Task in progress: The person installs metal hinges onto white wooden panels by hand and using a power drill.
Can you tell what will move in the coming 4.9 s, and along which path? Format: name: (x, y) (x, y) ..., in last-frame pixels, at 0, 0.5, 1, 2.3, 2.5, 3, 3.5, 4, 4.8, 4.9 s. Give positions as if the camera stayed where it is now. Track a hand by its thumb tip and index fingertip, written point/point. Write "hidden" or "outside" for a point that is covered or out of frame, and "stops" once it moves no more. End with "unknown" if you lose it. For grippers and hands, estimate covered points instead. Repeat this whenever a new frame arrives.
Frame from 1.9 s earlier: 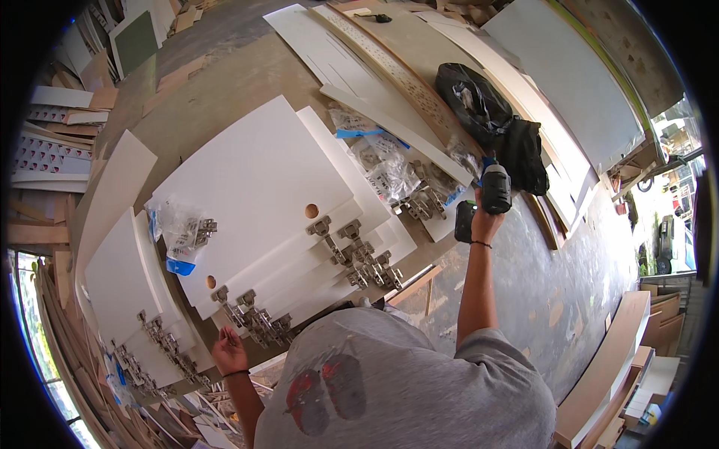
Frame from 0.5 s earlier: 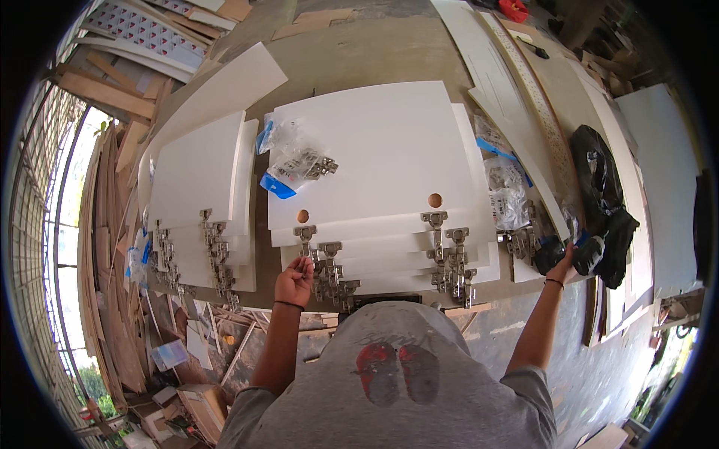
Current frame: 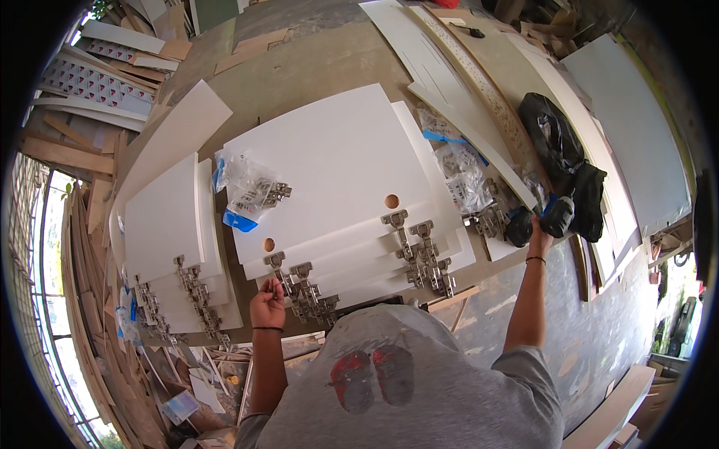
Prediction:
clear plastic hinge bag with blue header: (248, 203) (248, 203) (250, 204) (273, 235) (270, 225) (273, 202) (293, 211) (303, 227) (300, 245) (300, 248)
metal cabinet hinge: (275, 193) (275, 193) (275, 193) (312, 231) (318, 224) (378, 159) stops
left hand: (269, 294)/(268, 280) (268, 283)/(269, 275) (247, 209)/(252, 225) (278, 247)/(283, 246) (271, 234)/(274, 237) (266, 207)/(263, 220) (290, 216)/(286, 230) (311, 243)/(311, 244) (307, 266)/(311, 261) (304, 269)/(310, 264)
right hand: (534, 215)/(541, 216) (528, 238)/(545, 238) (466, 245)/(475, 232) (326, 234)/(326, 222) (334, 231)/(339, 221) (374, 175)/(382, 163) (320, 220)/(322, 210) (331, 249)/(339, 227) (353, 250)/(345, 237) (354, 252)/(346, 242)

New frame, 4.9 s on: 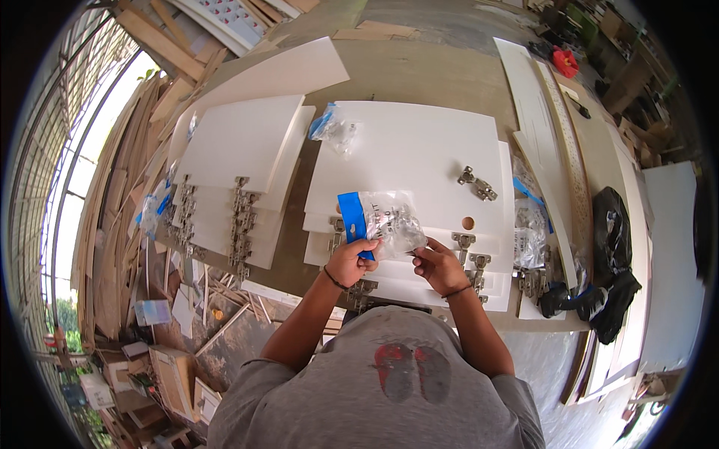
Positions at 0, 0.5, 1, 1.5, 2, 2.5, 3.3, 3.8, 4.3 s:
clear plastic hinge bag with blue header: (380, 222) (367, 230) (280, 193) (271, 230) (274, 242) (276, 237) (282, 235) stops
metal cabinet hinge: (402, 233) (397, 244) (420, 252) (477, 235) (492, 242) (502, 243) (513, 225) (524, 229) (487, 235)
white door panel with two hinge holes: (407, 166) (407, 166) (407, 166) (407, 166) (407, 166) (407, 166) (411, 165) (422, 167) (423, 168)
left hand: (372, 243)/(379, 241) (367, 245)/(373, 242) (280, 219)/(282, 213) (278, 247)/(279, 254) (277, 259)/(278, 262) (279, 252)/(286, 265) (313, 214)/(309, 210) (327, 218)/(319, 210) (329, 230)/(317, 219)
right hand: (420, 250)/(415, 239) (404, 261)/(399, 252) (427, 275)/(423, 271) (471, 259)/(470, 248) (490, 254)/(487, 248) (496, 247)/(495, 241) (499, 232)/(506, 234) (508, 238)/(516, 239) (484, 249)/(499, 235)

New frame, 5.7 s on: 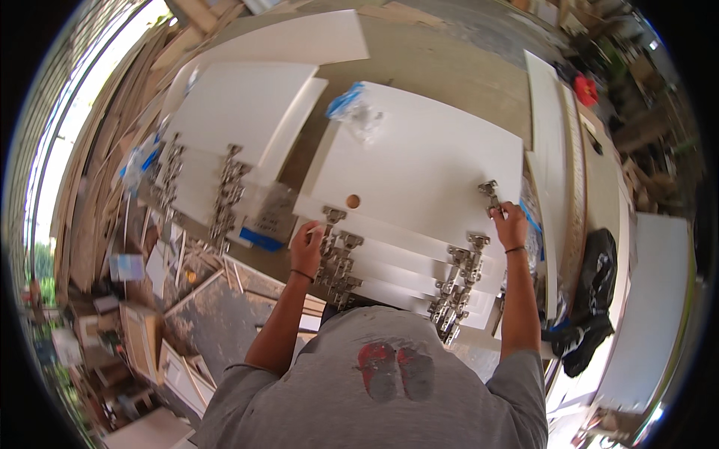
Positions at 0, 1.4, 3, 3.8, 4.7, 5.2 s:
metal cabinet hinge: (493, 198) (351, 211) stops
long narrow white wooden strip: (546, 233) (546, 233) (523, 130) (411, 196) stops
small dark screws: hidden hidden (309, 220) hidden hidden (389, 250)
left hand: (319, 228)/(317, 224) (343, 209)/(342, 194) (293, 211)/(307, 201) (344, 180)/(337, 167) (346, 198)/(335, 168) (386, 252)/(398, 241)
right hand: (491, 212)/(500, 207) (367, 220)/(379, 221) (543, 218)/(557, 208) (464, 223)/(466, 203) (481, 229)/(485, 206) (494, 313)/(503, 306)

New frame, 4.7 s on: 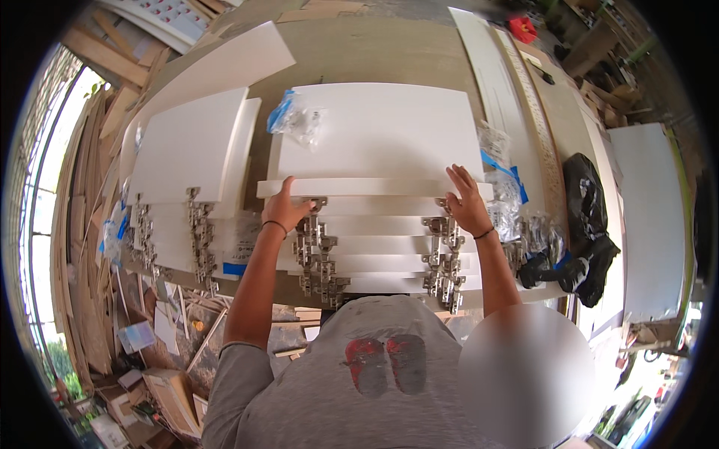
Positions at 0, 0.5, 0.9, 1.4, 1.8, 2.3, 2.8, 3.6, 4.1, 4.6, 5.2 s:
black cordless drill: (555, 273) (555, 273) (556, 269) (574, 278) (502, 293) (387, 326) (388, 320) (413, 314) (483, 333) (505, 312) (517, 237)
small dark screws: hidden (366, 241) (365, 242) (339, 271) (341, 271) (343, 271) (347, 270) (388, 255) hidden hidden hidden
left hand: (311, 204)/(292, 178) (364, 244)/(373, 230) (360, 245)/(369, 229) (333, 275)/(335, 255) (337, 248)/(339, 255) (337, 268)/(350, 258) (337, 259)/(342, 266) (382, 246)/(390, 255) (441, 201)/(431, 179) unknown
right hand: (451, 194)/(448, 170) (490, 272)/(498, 262) (552, 263)/(561, 263) (572, 263)/(578, 264) (503, 285)/(511, 273) (407, 331)/(404, 319) (408, 324)/(406, 314) (416, 316)/(419, 302) (454, 329)/(466, 317) (474, 318)/(486, 306) (507, 245)/(507, 225)

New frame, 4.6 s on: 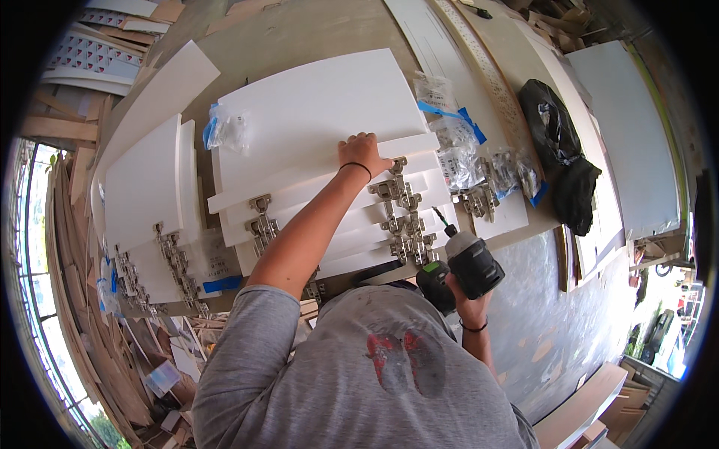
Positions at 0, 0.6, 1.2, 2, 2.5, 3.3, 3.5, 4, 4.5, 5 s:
black cordless drill: (464, 269) (469, 182) (456, 160) (458, 166) (459, 162) (442, 145) stops
right hand: (447, 277)/(457, 261) (463, 192)/(458, 171) (450, 172)/(446, 158) (457, 176)/(452, 157) (458, 175)/(452, 155) (446, 160)/(442, 148) stops

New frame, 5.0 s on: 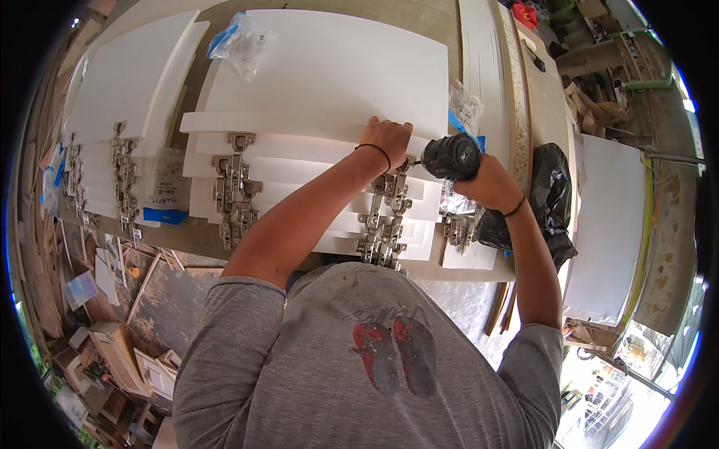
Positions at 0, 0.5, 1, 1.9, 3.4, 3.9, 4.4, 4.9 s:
black cordless drill: (462, 167) (462, 167) (461, 167) (460, 161) (456, 160) (455, 160) (455, 160) (470, 189)
right hand: (460, 184)/(460, 172) (460, 186)/(463, 175) (461, 184)/(459, 172) (457, 178)/(461, 166) (456, 176)/(461, 165) (455, 176)/(460, 165) (456, 180)/(460, 167) (466, 205)/(466, 176)

